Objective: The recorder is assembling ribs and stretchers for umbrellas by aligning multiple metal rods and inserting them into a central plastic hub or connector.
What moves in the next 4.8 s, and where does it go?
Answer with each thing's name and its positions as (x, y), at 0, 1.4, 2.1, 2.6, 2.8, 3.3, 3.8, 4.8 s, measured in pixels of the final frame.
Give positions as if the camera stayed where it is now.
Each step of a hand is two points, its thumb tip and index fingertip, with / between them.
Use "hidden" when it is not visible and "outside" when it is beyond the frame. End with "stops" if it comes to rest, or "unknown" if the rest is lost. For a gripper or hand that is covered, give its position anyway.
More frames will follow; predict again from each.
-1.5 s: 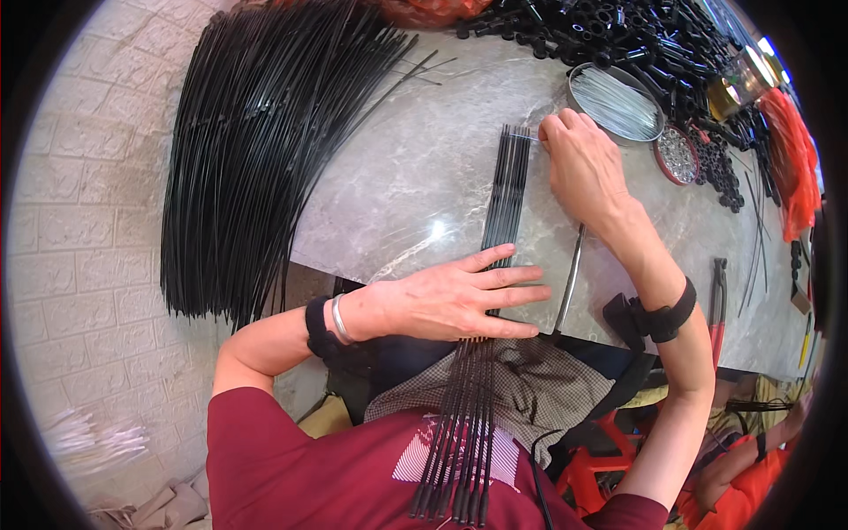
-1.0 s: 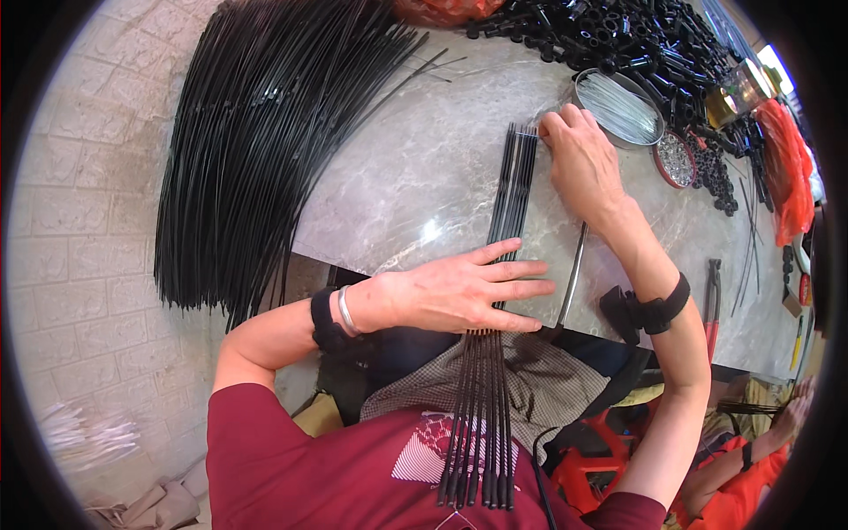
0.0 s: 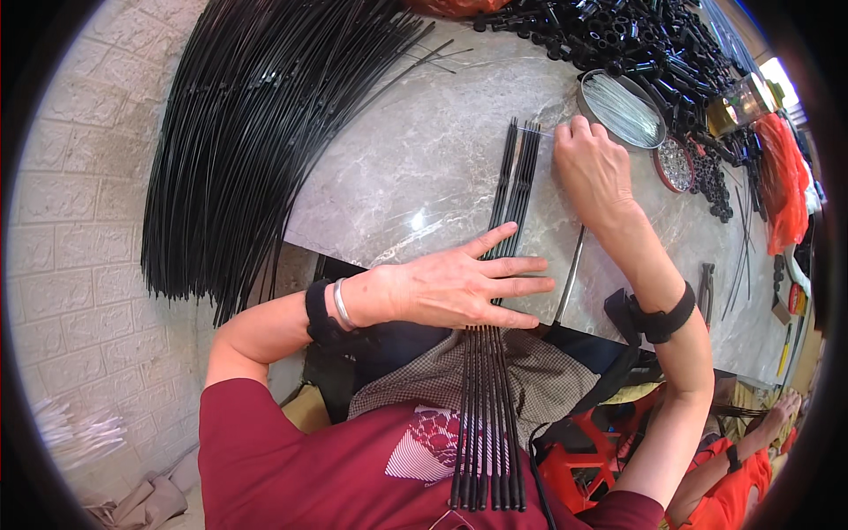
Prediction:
bundle of black umbrella ribs: hidden (482, 311) (479, 308) (483, 310) (476, 309) (482, 310) (463, 278) (485, 292)
thin silver wire: (538, 131) (538, 133) (529, 130) (521, 130) (514, 128) stops
right hand: (572, 152)/(571, 144) (572, 150)/(570, 143) (568, 141)/(563, 134) (569, 143)/(560, 137) (559, 138)/(551, 132) (556, 136)/(544, 131) (514, 145)/(511, 138) (624, 115)/(624, 109)

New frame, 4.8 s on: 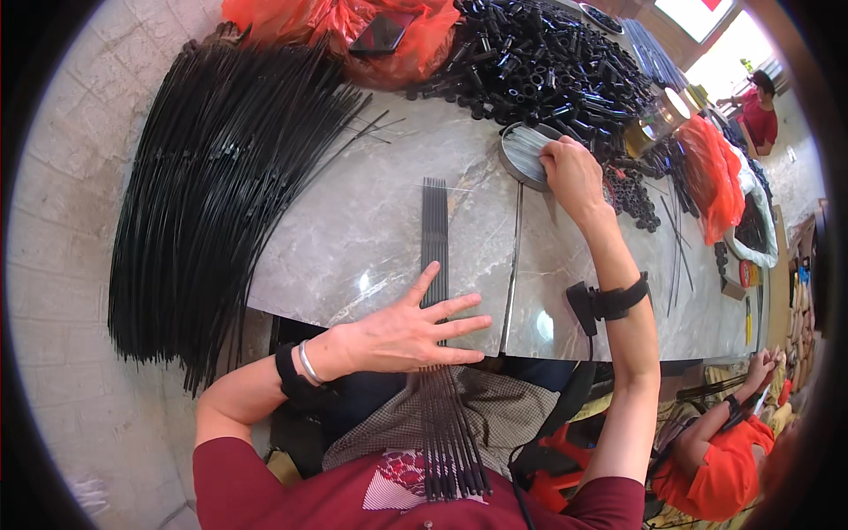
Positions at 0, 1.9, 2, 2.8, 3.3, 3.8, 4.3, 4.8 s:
thin silver wire: (541, 154) (455, 181) (454, 180) (455, 181) (466, 183) (471, 184) (474, 183) (465, 182)
right hand: (545, 158)/(545, 152) (484, 181)/(475, 178) (485, 181)/(476, 178) (478, 186)/(477, 185) (493, 178)/(485, 173) (502, 186)/(499, 183) (508, 179)/(506, 179) (488, 180)/(489, 177)

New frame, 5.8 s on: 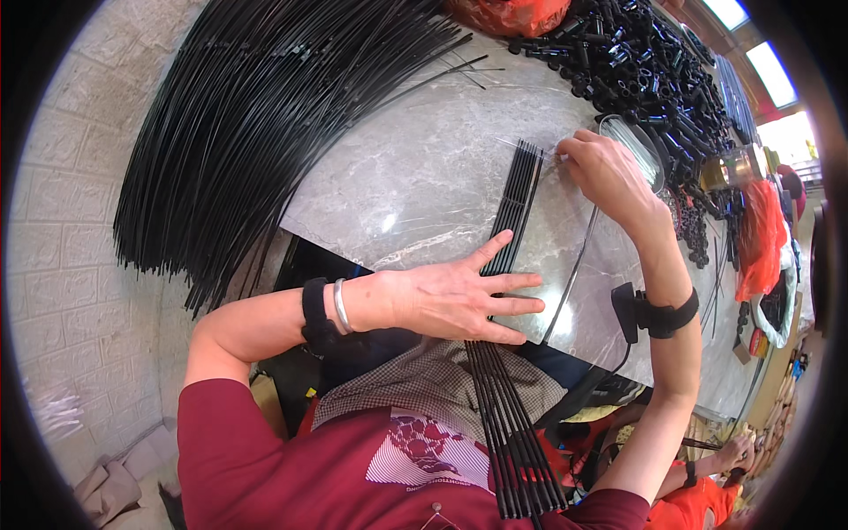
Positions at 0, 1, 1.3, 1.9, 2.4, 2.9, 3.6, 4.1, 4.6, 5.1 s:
bundle of black umbrella ribs: (485, 322) (488, 320) (488, 318) (490, 313) (504, 323) (499, 375) (501, 359) (511, 346) (512, 347) (519, 355)
thin silver wire: (519, 148) (519, 148) (519, 148) (521, 151) (530, 157) (537, 192) (573, 190) (599, 189) (572, 197) (545, 204)
thin silver wire: (546, 152) (546, 152) (547, 150) (534, 145) (544, 163) (554, 199) (586, 191) (606, 186) (593, 216) (573, 257)
right hand: (579, 161)/(572, 159) (579, 188)/(578, 146) (576, 188)/(576, 140) (566, 247)/(579, 174) (493, 420)/(482, 394) (504, 438)/(499, 416) (627, 155)/(631, 135) (615, 148)/(613, 148) (672, 202)/(669, 193) (606, 457)/(618, 466)

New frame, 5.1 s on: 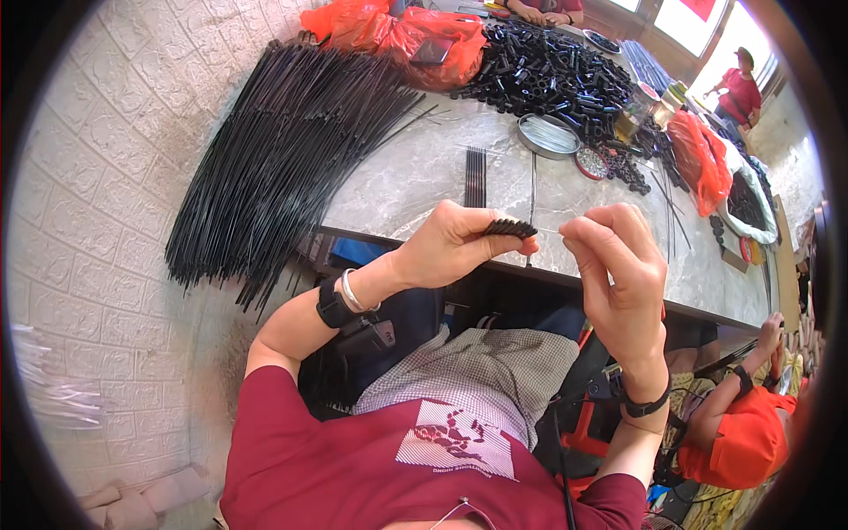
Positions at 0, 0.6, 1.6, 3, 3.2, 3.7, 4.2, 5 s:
bundle of black umbrella ribs: (488, 221) (483, 222) (488, 229) (487, 251) (491, 250) (503, 262) (493, 269) (525, 330)
thin silver wire: (477, 152) (475, 153) (476, 153) hidden hidden hidden hidden (478, 206)
thin silver wire: (485, 148) (481, 149) (483, 151) hidden hidden hidden hidden (486, 208)
thin silver wire: (550, 233) (542, 231) (540, 237) (484, 253) (478, 262) (572, 284) (554, 303) (567, 492)
left hand: (512, 245)/(529, 240) (509, 244)/(527, 237) (518, 252)/(537, 237) (486, 284)/(508, 262) (492, 285)/(507, 268) (486, 282)/(492, 271) (484, 285)/(495, 273) (516, 325)/(534, 319)
right hand: (573, 244)/(576, 232) (569, 245)/(568, 232) (558, 240)/(557, 231) (512, 267)/(497, 241) (508, 276)/(492, 248) (576, 212)/(567, 195) (501, 207)/(495, 190) (489, 304)/(487, 249)

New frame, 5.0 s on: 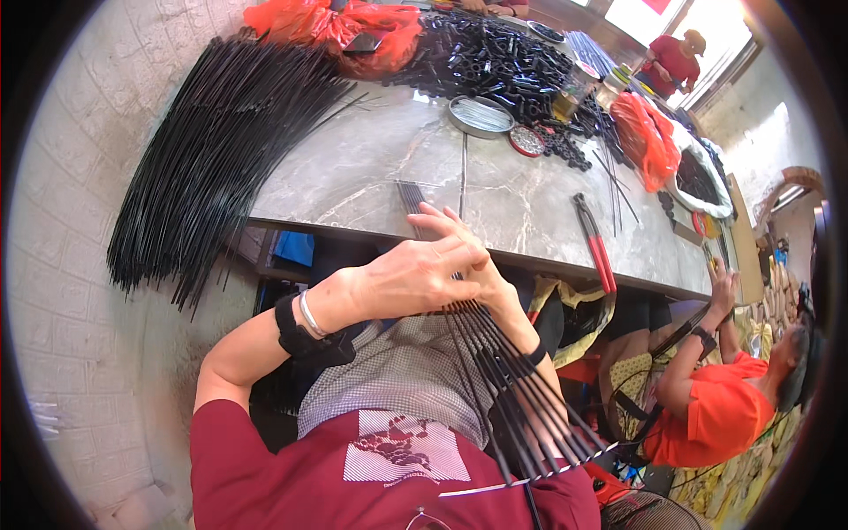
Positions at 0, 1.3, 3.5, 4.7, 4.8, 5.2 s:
bundle of black umbrella ribs: (464, 307) (422, 317) (431, 300) (446, 231) stops
thin silver wire: (533, 478) (589, 414) hidden hidden hidden hidden
left hand: (452, 302)/(471, 293) (226, 225)/(283, 198) (559, 153)/(536, 127) (465, 215)/(473, 230) (466, 218)/(475, 231) (459, 218)/(472, 230)
right hand: (424, 283)/(417, 225) (449, 369)/(430, 290) (436, 236)/(429, 239) (504, 244)/(503, 239) (504, 219)/(504, 211) (480, 201)/(476, 204)

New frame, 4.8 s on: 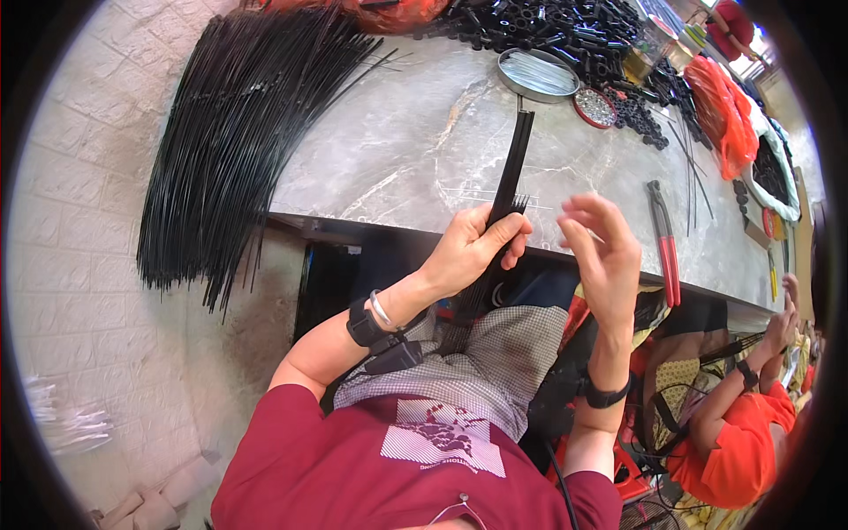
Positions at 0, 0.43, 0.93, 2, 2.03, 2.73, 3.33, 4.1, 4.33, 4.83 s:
bundle of black umbrella ribs: (497, 232) (490, 236) (487, 235) (502, 230) (502, 229) (481, 313) (476, 306) (478, 309) (476, 305) (481, 313)
thin silver wire: hidden hidden (526, 200) (507, 200) (507, 199) (504, 209) (505, 204) (507, 205) (509, 198) (506, 208)
left hand: (518, 217)/(529, 231) (509, 218)/(525, 230) (508, 217)/(521, 235) (522, 223)/(531, 238) (523, 223)/(532, 237) (507, 227)/(525, 245) (488, 236)/(482, 235) (489, 244)/(481, 243) (488, 240)/(479, 239) (435, 84)/(416, 83)
right hand: (564, 221)/(565, 209) (535, 201)/(530, 203) (556, 198)/(549, 202) (540, 180)/(558, 134) (534, 164)/(560, 112) (501, 276)/(510, 265) (480, 264)/(478, 261) (480, 276)/(476, 259) (479, 271)/(475, 254) (476, 278)/(473, 269)

